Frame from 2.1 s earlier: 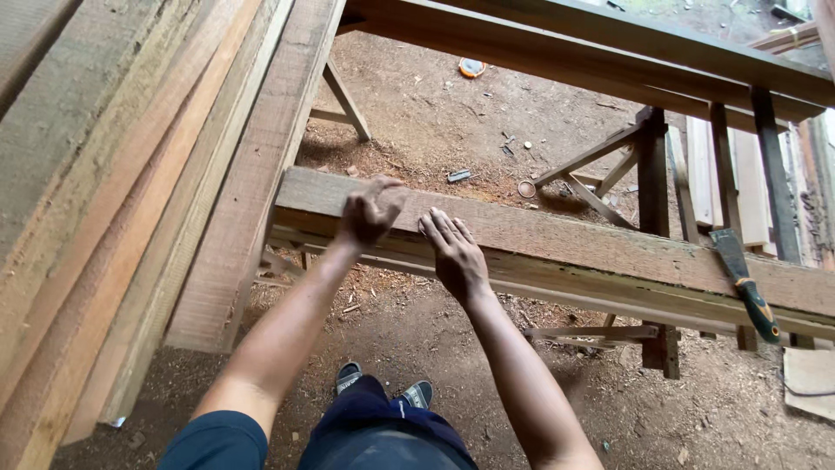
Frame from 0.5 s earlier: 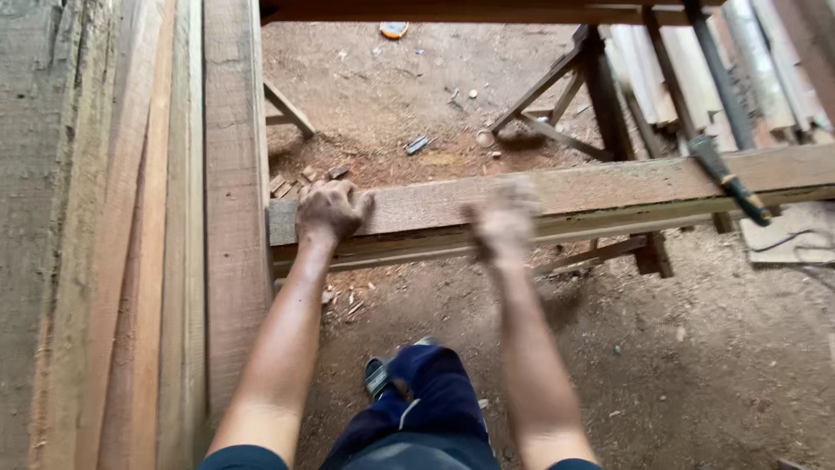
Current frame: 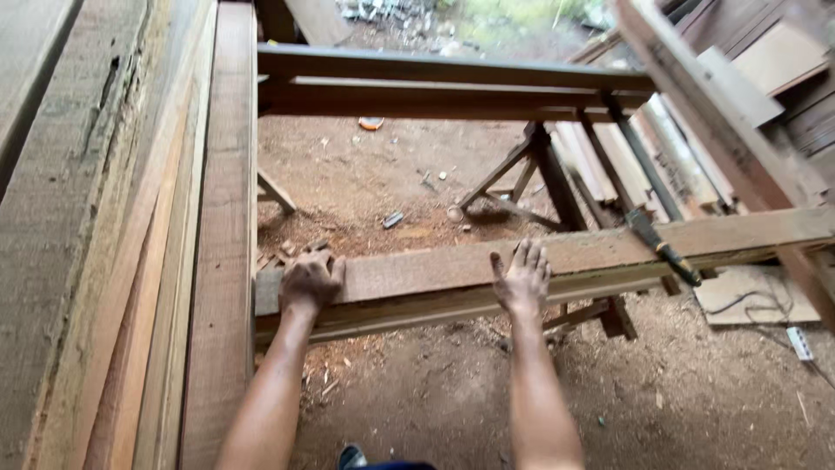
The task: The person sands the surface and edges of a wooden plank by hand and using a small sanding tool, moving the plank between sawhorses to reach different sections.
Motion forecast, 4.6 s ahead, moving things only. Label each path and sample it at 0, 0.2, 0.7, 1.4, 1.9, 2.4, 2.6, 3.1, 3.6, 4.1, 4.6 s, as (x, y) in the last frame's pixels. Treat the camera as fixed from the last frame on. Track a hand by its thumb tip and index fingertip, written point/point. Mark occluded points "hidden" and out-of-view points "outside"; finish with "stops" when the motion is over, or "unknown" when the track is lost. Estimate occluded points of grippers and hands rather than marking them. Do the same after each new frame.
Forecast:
small dark folded sandpaper: (528, 253) (420, 267) (473, 258) (416, 271) (528, 273) (507, 264) (482, 266) (530, 257) (527, 251) (496, 250) (419, 278)
left hand: (348, 259)/(334, 263) (357, 258)/(340, 266) (363, 262)/(341, 276) (359, 260)/(341, 273) (350, 259)/(334, 274) (351, 262)/(337, 272) (353, 268)/(335, 276) (335, 260)/(324, 274) (339, 261)/(323, 273) (334, 257)/(321, 270) (337, 260)/(323, 277)
right hand: (481, 255)/(516, 246) (402, 284)/(429, 254) (426, 273)/(461, 252) (373, 299)/(413, 262) (467, 269)/(508, 255) (452, 292)/(483, 250) (426, 296)/(455, 256) (463, 272)/(493, 241) (465, 265)/(497, 237) (448, 276)/(479, 242) (398, 330)/(420, 275)

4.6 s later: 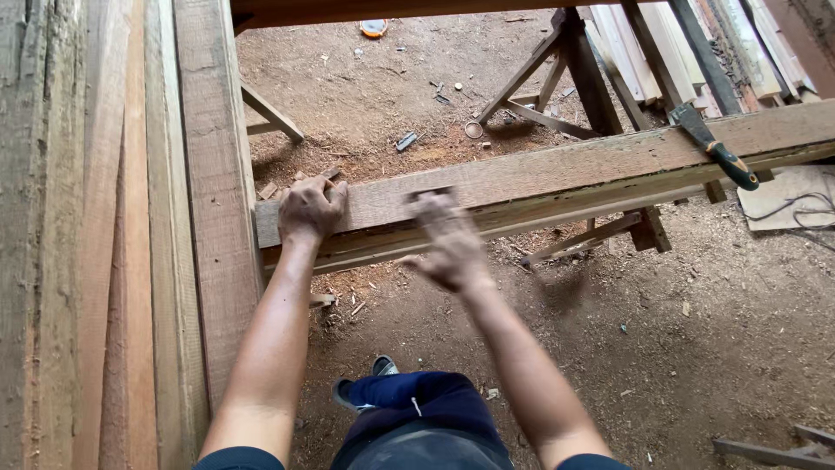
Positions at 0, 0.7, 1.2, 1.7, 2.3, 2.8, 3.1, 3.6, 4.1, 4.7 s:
small dark folded sandpaper: (429, 198) (569, 172) (540, 166) (439, 189) (407, 184) (425, 190) (394, 194) (474, 191) (509, 201) (402, 193)
left hand: (341, 184)/(329, 203) (341, 180)/(328, 191) (344, 182)/(329, 186) (340, 184)/(330, 200) (357, 189)/(342, 166) (463, 228)/(446, 187) (449, 213)/(402, 182) (522, 237)/(479, 186) (555, 251)/(515, 194) (457, 208)/(412, 187)
right hand: (410, 253)/(430, 196) (508, 210)/(546, 165) (490, 200)/(521, 158) (419, 242)/(437, 186) (378, 233)/(393, 188) (484, 181)/(496, 153) (495, 152)/(504, 165) (495, 160)/(503, 163) stops

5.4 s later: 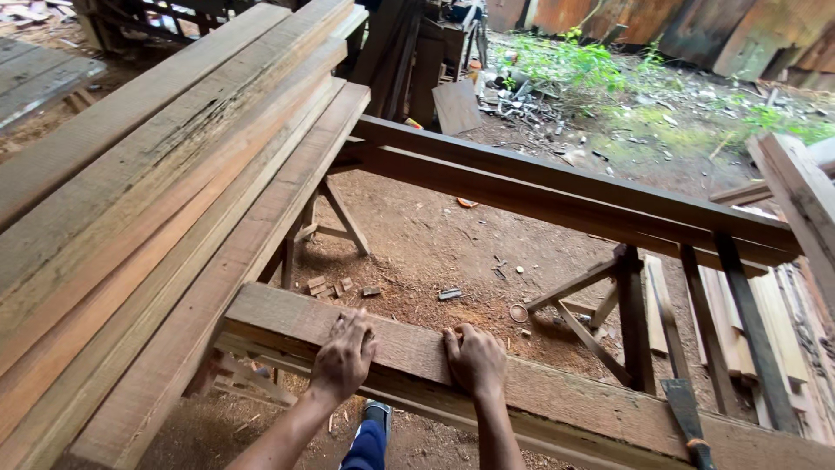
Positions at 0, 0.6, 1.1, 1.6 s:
small dark folded sandpaper: (354, 324) (341, 331) (365, 334) (410, 365)
left hand: (372, 344)/(362, 323) (348, 351)/(349, 336) (369, 368)/(375, 356) (404, 380)/(417, 373)

